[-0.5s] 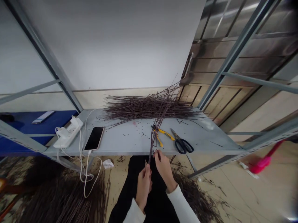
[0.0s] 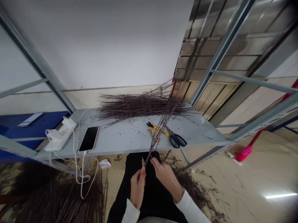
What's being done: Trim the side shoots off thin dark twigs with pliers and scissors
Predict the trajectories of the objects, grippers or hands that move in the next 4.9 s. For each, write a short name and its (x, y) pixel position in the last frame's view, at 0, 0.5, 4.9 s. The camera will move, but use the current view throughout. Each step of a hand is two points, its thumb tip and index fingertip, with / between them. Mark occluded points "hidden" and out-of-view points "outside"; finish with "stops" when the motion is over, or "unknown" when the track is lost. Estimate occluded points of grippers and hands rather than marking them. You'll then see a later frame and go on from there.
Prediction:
branched bunch of thin dark twigs: (162, 127) (164, 128) (136, 112)
right hand: (154, 161)/(151, 161) (159, 162)/(155, 162) (142, 137)/(141, 137)

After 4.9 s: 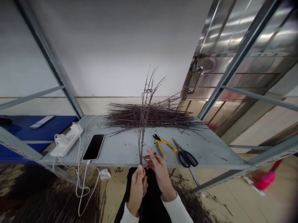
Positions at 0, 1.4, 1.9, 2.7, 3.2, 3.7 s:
branched bunch of thin dark twigs: (144, 124) (153, 128) (163, 124) (150, 135) (154, 138) (152, 137)
right hand: (150, 152)/(148, 151) (151, 169)/(151, 175) (158, 171)/(158, 178) (150, 161)/(146, 167) (150, 163)/(149, 163) (150, 169)/(147, 174)

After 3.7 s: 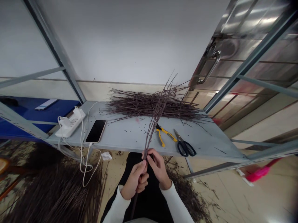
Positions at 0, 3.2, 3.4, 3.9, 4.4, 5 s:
branched bunch of thin dark twigs: (153, 125) (163, 138) (162, 133) (157, 126) (156, 130) (147, 129)
right hand: (148, 155)/(146, 158) (157, 145)/(149, 147) (158, 144)/(149, 148) (162, 138)/(163, 132) (162, 135)/(160, 138) (167, 129)/(166, 131)

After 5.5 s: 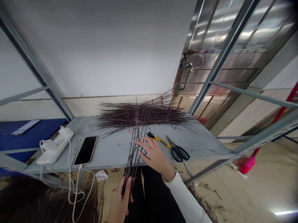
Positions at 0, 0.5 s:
branched bunch of thin dark twigs: (136, 146) (144, 148)
left hand: (131, 179)/(130, 177) (136, 178)/(140, 184)
right hand: (140, 151)/(136, 143) (149, 143)/(149, 149)

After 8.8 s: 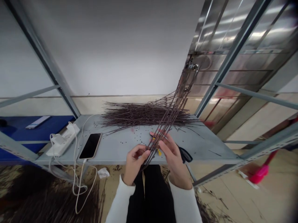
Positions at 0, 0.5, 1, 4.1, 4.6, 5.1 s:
branched bunch of thin dark twigs: (167, 123) (159, 126) (152, 130) (146, 151) (152, 151) (151, 153)
left hand: (150, 150)/(147, 151) (142, 142)/(144, 147) (137, 141)/(139, 146) unknown
right hand: (162, 140)/(159, 130) (161, 138)/(159, 129) (163, 138)/(162, 133) (138, 161)/(136, 165) (142, 164)/(140, 168) (145, 157)/(142, 162)

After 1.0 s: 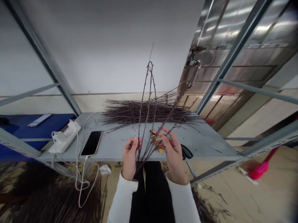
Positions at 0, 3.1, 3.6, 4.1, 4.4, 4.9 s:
branched bunch of thin dark twigs: (153, 127) (146, 148) (153, 148) (152, 150) (151, 148) (157, 152)
right hand: (163, 135)/(162, 130) (139, 157)/(137, 162) (143, 160)/(140, 164) (145, 153)/(142, 158) (149, 153)/(148, 152) (182, 151)/(185, 151)

